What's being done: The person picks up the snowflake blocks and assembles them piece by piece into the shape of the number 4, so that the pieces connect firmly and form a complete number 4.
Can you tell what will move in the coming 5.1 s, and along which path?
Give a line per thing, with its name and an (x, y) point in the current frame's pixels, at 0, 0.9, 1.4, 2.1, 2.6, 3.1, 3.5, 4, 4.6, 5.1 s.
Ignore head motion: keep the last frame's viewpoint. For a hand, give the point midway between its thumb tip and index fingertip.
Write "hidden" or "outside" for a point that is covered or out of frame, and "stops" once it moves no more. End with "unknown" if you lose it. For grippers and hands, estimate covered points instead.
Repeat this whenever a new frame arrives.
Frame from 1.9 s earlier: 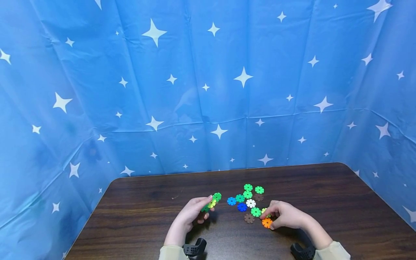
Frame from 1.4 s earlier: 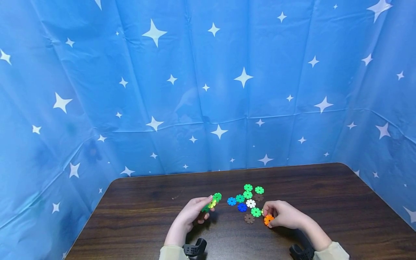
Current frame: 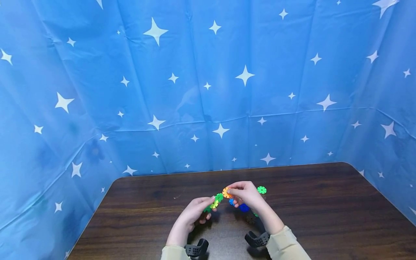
orange snowflake block: (228, 193) (225, 196) (225, 195) (221, 190) (219, 189) (219, 189) stops
yellow snowflake block: (269, 211) (269, 211) (269, 211) (269, 211) (269, 211) (269, 211) (269, 209) (271, 208) (261, 193) (240, 182)
right hand: (221, 186) (218, 190) (219, 189) (238, 182) (259, 192) (260, 204) (260, 204) (262, 204) (251, 188) (233, 176)

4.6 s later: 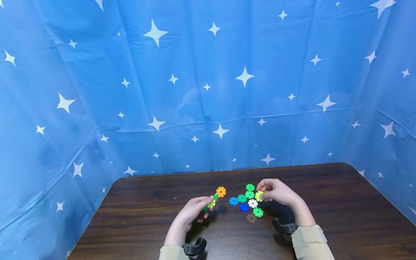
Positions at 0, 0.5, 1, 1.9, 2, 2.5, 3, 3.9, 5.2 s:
snowflake block chain: (211, 204) (211, 204) (211, 205) (211, 205) (211, 205) (212, 207) (214, 207) (213, 177) (211, 185)
orange snowflake block: (221, 191) (221, 192) (221, 192) (222, 193) (222, 193) (223, 195) (228, 200) (230, 182) (215, 203)
yellow snowflake block: (260, 196) (239, 184) (234, 184) (228, 187) (228, 187) (228, 191) (235, 196) (237, 183) (216, 210)
left hand: (210, 193) (210, 194) (210, 194) (210, 195) (210, 195) (210, 197) (205, 189) (201, 178) (205, 174)
right hand: (251, 190) (232, 178) (228, 177) (222, 182) (222, 183) (221, 186) (227, 190) (229, 177) (213, 204)

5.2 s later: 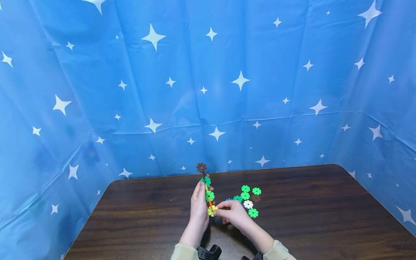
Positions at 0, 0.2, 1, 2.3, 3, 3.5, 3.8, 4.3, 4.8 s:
green snowflake block: (253, 213) (253, 213) (252, 212) (254, 209) (219, 203) (215, 207) (214, 208) stops
left hand: (201, 176) (202, 177) (198, 179) (200, 180) (200, 178) (200, 179) (200, 180) (203, 182) (204, 184)
right hand: (209, 205) (213, 203) (246, 205) (244, 200) (214, 195) (210, 199) (209, 200) stops

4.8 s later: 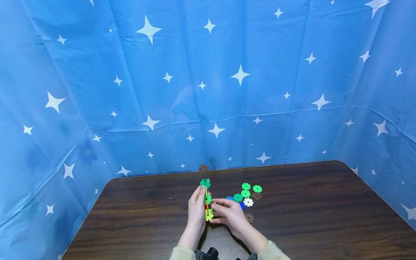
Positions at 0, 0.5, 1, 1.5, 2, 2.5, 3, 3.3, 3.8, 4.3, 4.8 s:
brown snowflake block: (250, 217) (250, 217) (250, 217) (250, 217) (250, 217) (250, 217) (250, 217) (248, 218) (249, 218) (247, 216) (228, 195)
right hand: (206, 197) (206, 199) (205, 200) (205, 200) (212, 195) (237, 196) (240, 209) (240, 212) (240, 212) (239, 207) (222, 189)

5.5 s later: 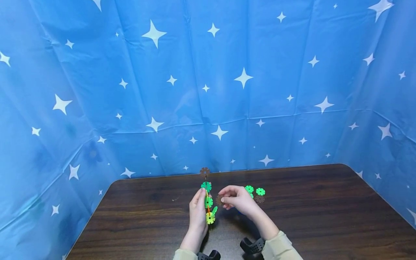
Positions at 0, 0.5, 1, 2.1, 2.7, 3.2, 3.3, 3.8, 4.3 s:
right hand: (215, 192) (214, 194) (214, 194) (211, 197) (218, 190) (233, 185) (236, 186) (244, 197) (244, 200)

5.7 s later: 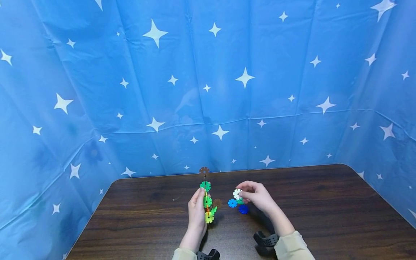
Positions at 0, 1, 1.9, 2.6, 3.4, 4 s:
white snowflake block: (238, 194) (224, 197) (224, 198) (222, 198) (222, 199) (224, 200)
right hand: (232, 187) (221, 189) (219, 190) (215, 189) (215, 190) (226, 182)

